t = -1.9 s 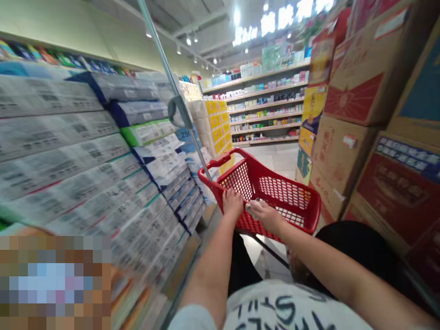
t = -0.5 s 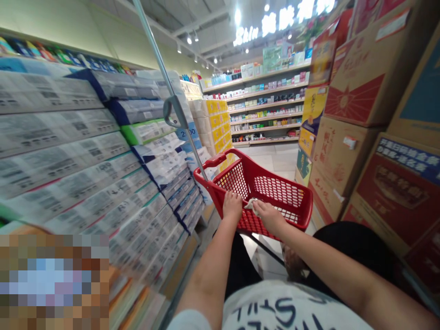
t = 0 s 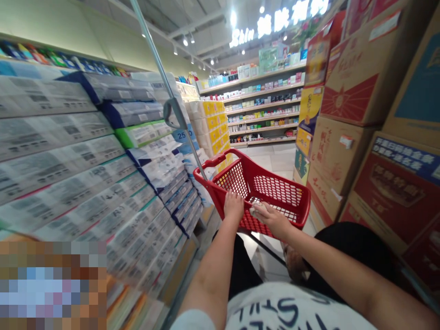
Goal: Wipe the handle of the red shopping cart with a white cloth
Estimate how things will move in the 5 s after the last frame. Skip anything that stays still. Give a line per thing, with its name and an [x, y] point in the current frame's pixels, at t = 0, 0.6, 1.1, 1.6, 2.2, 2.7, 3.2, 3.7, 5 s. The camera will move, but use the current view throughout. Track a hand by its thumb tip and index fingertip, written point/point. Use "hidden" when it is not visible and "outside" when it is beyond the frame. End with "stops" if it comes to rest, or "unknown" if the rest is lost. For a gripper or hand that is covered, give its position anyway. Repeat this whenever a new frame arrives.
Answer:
red shopping cart: [253, 193] [250, 195] [250, 196] [248, 193] [243, 192] [244, 191] [247, 191] [250, 187] [254, 173]
white cloth: [256, 210] [254, 207] [252, 207] [253, 203] [253, 207] [257, 199] [268, 196] [263, 196] [266, 180]
left hand: [243, 198]/[242, 199] [246, 203]/[243, 203] [246, 204]/[244, 204] [247, 199]/[245, 200] [245, 200]/[242, 200] [250, 198]/[247, 198] [257, 196]/[254, 199] [256, 196]/[257, 197] [260, 180]/[259, 182]
right hand: [266, 218]/[253, 212] [267, 214]/[255, 207] [262, 219]/[249, 214] [264, 214]/[252, 205] [262, 215]/[250, 211] [263, 206]/[256, 200] [280, 205]/[270, 195] [274, 204]/[262, 196] [274, 186]/[268, 180]

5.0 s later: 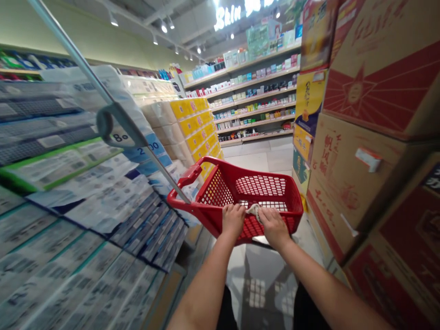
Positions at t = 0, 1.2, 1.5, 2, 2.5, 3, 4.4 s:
red shopping cart: [238, 200] [239, 211] [240, 210] [228, 217] [187, 275] [188, 281] [190, 282]
white cloth: [254, 210] [273, 230] [274, 225] [264, 231] [227, 275] [211, 290] [226, 286]
left hand: [245, 211]/[245, 213] [250, 226]/[248, 228] [250, 223]/[247, 225] [240, 234]/[238, 237] [198, 287]/[198, 287] [197, 296]/[197, 295] [205, 292]/[203, 293]
right hand: [265, 220]/[256, 210] [279, 236]/[275, 226] [277, 232]/[276, 223] [268, 238]/[265, 228] [243, 283]/[228, 270] [229, 301]/[215, 285] [233, 297]/[221, 281]

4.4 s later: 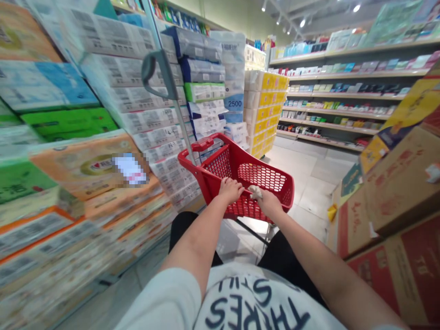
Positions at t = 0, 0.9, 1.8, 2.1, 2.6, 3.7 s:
white cloth: [256, 192] [252, 201] [254, 202] [252, 203] [259, 199] [263, 202]
right hand: [258, 199]/[253, 190] [253, 202]/[256, 203] [257, 207]/[253, 198] [256, 205]/[254, 197] [260, 203]/[257, 200] [264, 204]/[265, 202]

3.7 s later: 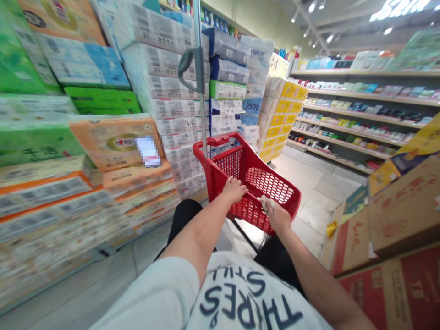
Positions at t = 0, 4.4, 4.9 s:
white cloth: [266, 204] [253, 206] [265, 205]
right hand: [267, 205]/[267, 204] [250, 211]/[253, 207] [262, 210]/[266, 211]

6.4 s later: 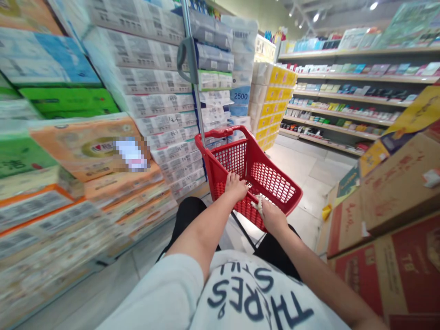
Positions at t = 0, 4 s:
white cloth: [258, 204] [245, 208]
right hand: [259, 205]/[258, 200] [245, 212]/[244, 206]

